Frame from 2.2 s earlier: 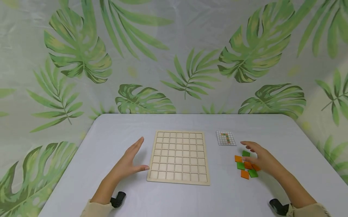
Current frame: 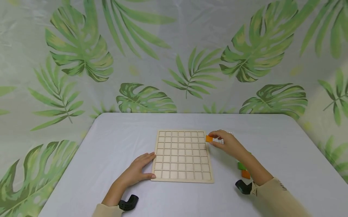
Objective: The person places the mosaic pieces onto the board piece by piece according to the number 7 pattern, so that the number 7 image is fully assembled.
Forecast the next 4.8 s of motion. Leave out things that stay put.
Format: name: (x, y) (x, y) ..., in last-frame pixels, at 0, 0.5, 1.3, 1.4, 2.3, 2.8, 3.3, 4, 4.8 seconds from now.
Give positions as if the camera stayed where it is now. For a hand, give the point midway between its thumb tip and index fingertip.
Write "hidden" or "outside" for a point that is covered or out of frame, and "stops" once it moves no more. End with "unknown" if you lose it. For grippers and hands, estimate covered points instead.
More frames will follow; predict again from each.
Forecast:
orange square tile: (209, 139) (183, 134) (174, 139) stops
green square tile: (247, 154) (247, 154) (247, 154) (247, 154) (247, 154) (247, 154) (246, 148) (207, 129) (183, 138)
right hand: (210, 139) (186, 133) (177, 139) (177, 138) (231, 140) (247, 152) (247, 148) (210, 129) (184, 137)

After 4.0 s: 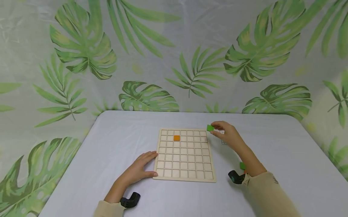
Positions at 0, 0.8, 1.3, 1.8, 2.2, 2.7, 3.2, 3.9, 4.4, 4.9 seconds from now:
green square tile: (210, 128) (185, 137) stops
orange square tile: (251, 165) (251, 165) (251, 165) (251, 165) (251, 165) (251, 165) (251, 162) (235, 146) (205, 133) (192, 136)
right hand: (213, 129) (187, 136) (186, 137) (206, 133) (233, 144) (249, 159) (250, 161) (236, 147) (207, 133) (193, 136)

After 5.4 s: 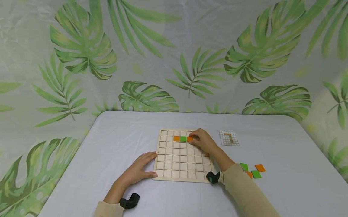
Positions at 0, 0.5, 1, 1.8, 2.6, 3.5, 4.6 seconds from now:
green square tile: (244, 167) (244, 167) (244, 167) (242, 164) (215, 146) (190, 145) (190, 145)
right hand: (191, 138) (203, 135) (232, 150) (242, 162) (216, 146) (191, 144) (235, 154)

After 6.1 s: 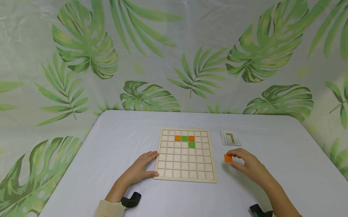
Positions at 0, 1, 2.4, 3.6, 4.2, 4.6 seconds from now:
orange square tile: (228, 159) (193, 151) stops
green square tile: (257, 174) (257, 174) (257, 174) (243, 167) (204, 157) (194, 159)
right hand: (229, 159) (194, 150) (251, 165) (243, 166) (207, 157) (197, 158)

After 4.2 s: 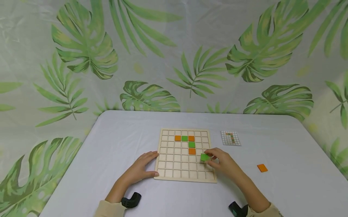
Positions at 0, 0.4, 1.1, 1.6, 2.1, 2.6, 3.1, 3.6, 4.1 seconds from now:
green square tile: (204, 157) (194, 159) stops
orange square tile: (262, 168) (262, 168) (262, 168) (262, 168) (262, 168) (261, 168) (255, 163) (224, 153) (200, 160)
right hand: (207, 157) (197, 158) (197, 156) (231, 154) (258, 165) (261, 167) (255, 163) (226, 155) (201, 161)

